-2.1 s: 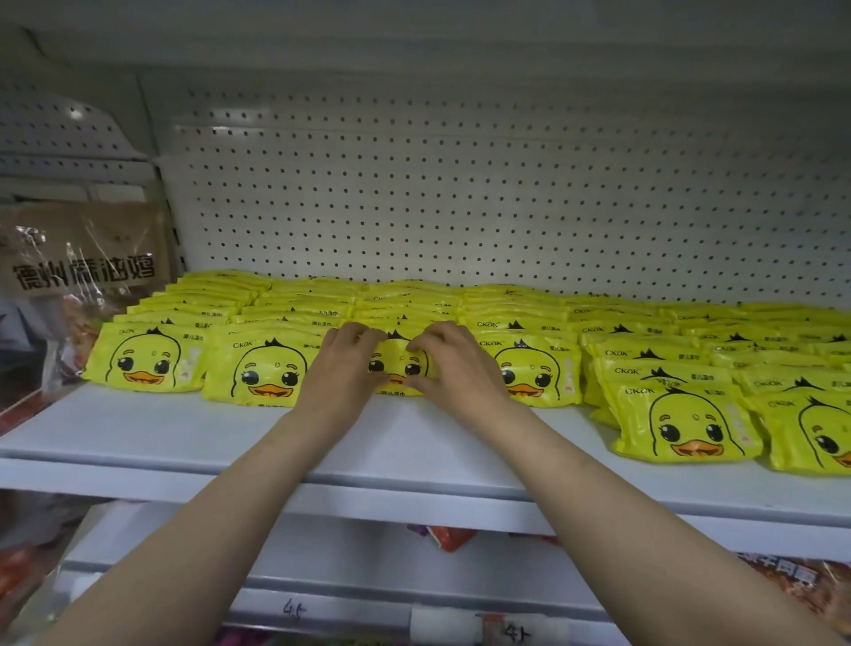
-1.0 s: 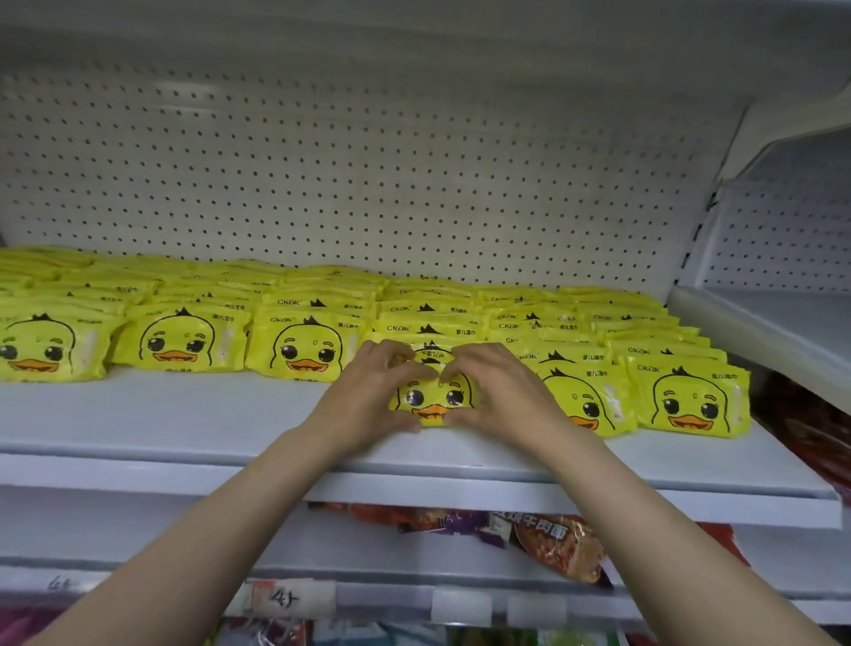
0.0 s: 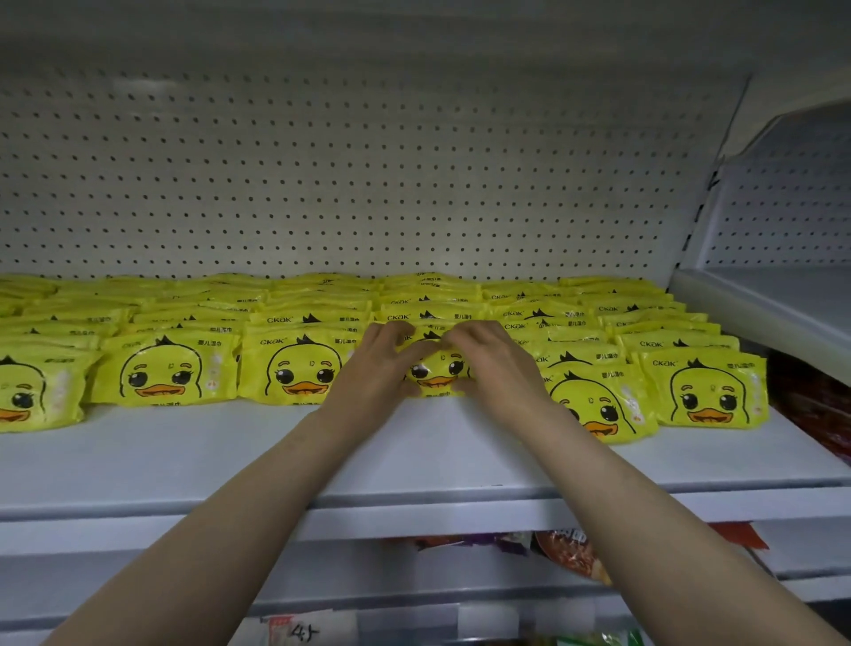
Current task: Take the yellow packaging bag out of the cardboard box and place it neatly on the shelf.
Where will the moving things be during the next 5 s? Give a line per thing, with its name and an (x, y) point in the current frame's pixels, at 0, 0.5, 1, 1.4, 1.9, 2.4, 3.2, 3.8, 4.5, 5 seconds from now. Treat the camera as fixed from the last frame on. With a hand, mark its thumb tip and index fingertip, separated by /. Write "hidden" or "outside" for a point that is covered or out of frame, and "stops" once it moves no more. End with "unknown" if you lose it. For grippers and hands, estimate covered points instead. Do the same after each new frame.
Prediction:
yellow duck-print bag: (592, 406) (592, 406) (572, 407) (569, 406) (558, 385) (554, 372) (550, 358) (564, 368) stops
yellow duck-print bag: (706, 392) (706, 392) (706, 392) (706, 392) (706, 392) (706, 392) (706, 392) (706, 392) (685, 396) (677, 381)
left hand: (413, 395)/(435, 343) (428, 387)/(436, 340) (561, 417)/(560, 357) (566, 453)/(566, 408) (551, 423)/(557, 378) (545, 397)/(550, 353) (543, 382)/(548, 336) (562, 386)/(559, 334) (692, 436)/(690, 382) (688, 412)/(687, 356)
right hand: (459, 387)/(446, 343) (444, 381)/(446, 344) (559, 384)/(554, 343) (603, 436)/(589, 401) (584, 418)/(584, 388) (575, 398)/(573, 369) (558, 378)/(564, 348) (573, 376)/(572, 346) (738, 432)/(728, 396) (717, 407)/(715, 383)

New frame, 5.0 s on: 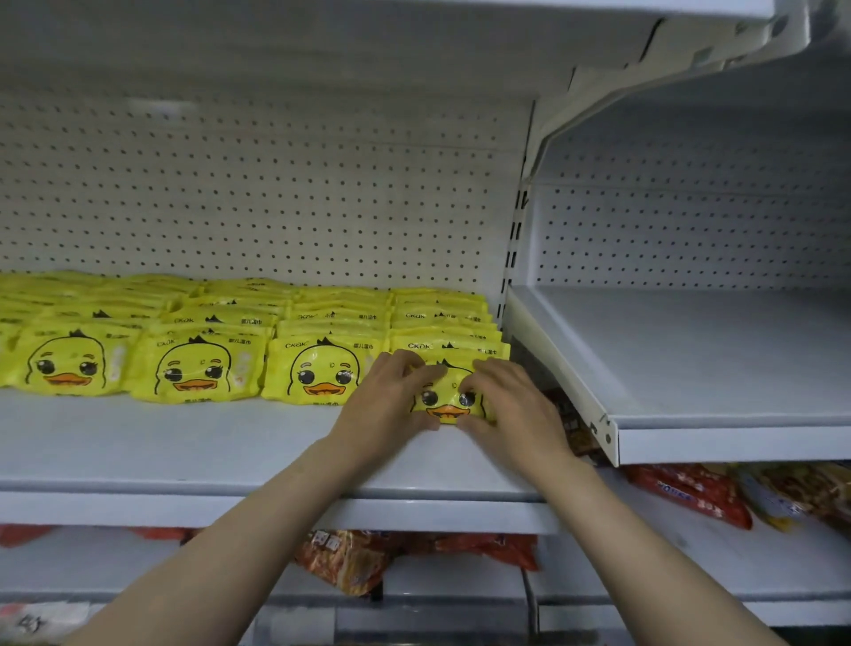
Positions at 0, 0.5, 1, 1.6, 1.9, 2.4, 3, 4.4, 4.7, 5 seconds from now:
yellow duck-print bag: (448, 393) (448, 371) (447, 377) (448, 372) (448, 372) (448, 377) (447, 375) (440, 374) stops
left hand: (435, 423)/(442, 367) (435, 395)/(444, 348) (423, 402)/(437, 352) (432, 398)/(436, 351) (432, 397)/(436, 350) (428, 404)/(432, 356) (301, 409)/(308, 358) (413, 407)/(419, 355) (420, 407)/(426, 332) (427, 407)/(422, 320)
right hand: (465, 419)/(466, 395) (458, 391)/(461, 370) (466, 399)/(463, 368) (459, 395)/(461, 363) (459, 393)/(462, 361) (450, 392)/(460, 364) (329, 395)/(332, 356) (454, 396)/(452, 361) (452, 393)/(460, 343) (449, 392)/(457, 327)

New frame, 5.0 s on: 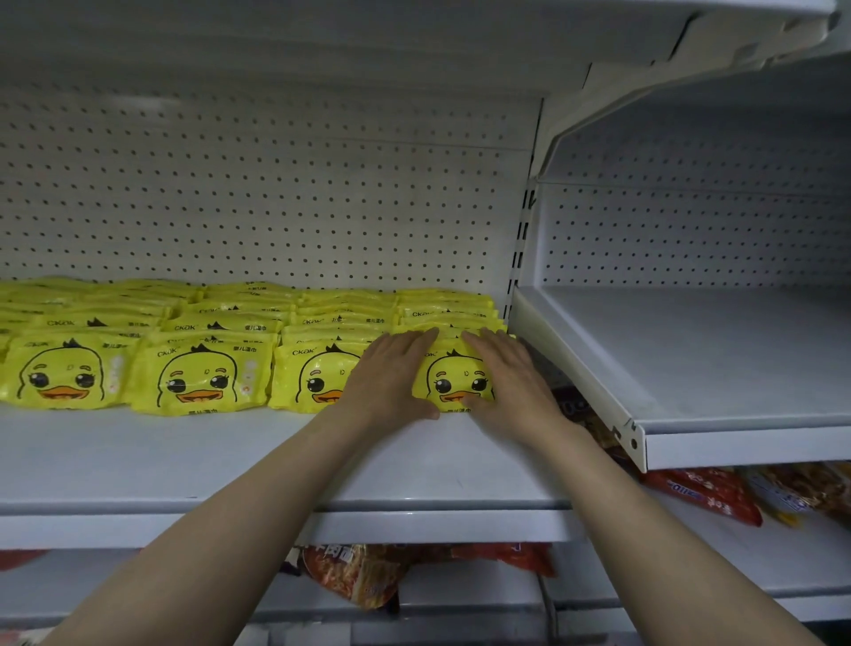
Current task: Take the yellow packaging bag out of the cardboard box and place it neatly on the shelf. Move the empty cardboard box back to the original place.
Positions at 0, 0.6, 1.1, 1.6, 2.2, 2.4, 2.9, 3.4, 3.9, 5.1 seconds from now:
yellow duck-print bag: (456, 377) (457, 383) (460, 384) (457, 389) (430, 413) hidden hidden hidden hidden hidden
left hand: (440, 413)/(433, 324) (436, 416)/(450, 362) (415, 411)/(444, 368) (376, 400)/(375, 342) outside outside unknown
right hand: (462, 396)/(469, 330) (468, 399)/(463, 366) (464, 401)/(459, 369) (423, 370)/(416, 331) outside outside unknown

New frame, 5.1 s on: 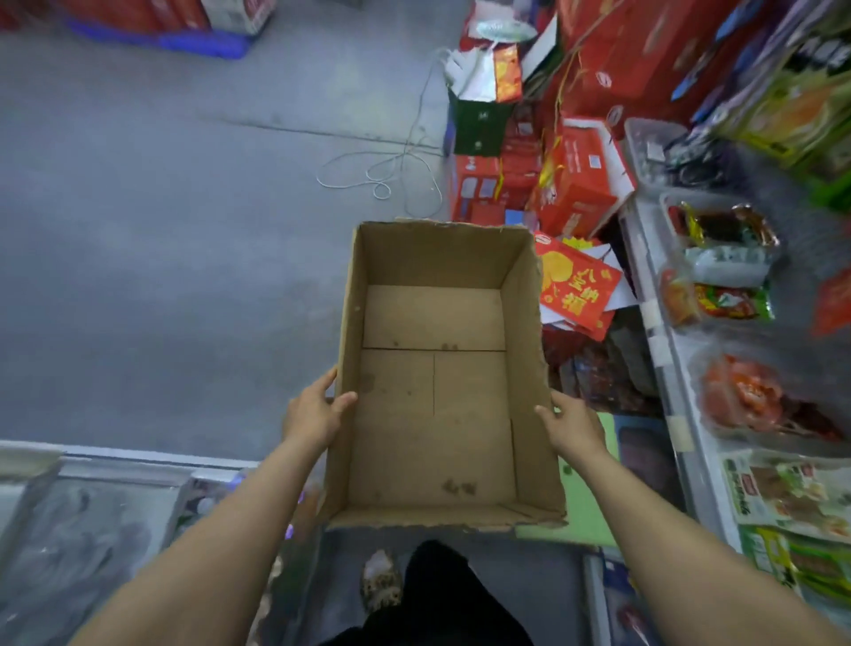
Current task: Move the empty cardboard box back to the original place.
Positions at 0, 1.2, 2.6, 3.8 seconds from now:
open cardboard box: (439, 380) (256, 27) outside outside
left hand: (355, 391)/(337, 366) (194, 38)/(175, 37) outside outside
right hand: (537, 407)/(534, 399) (323, 25)/(326, 29) outside outside

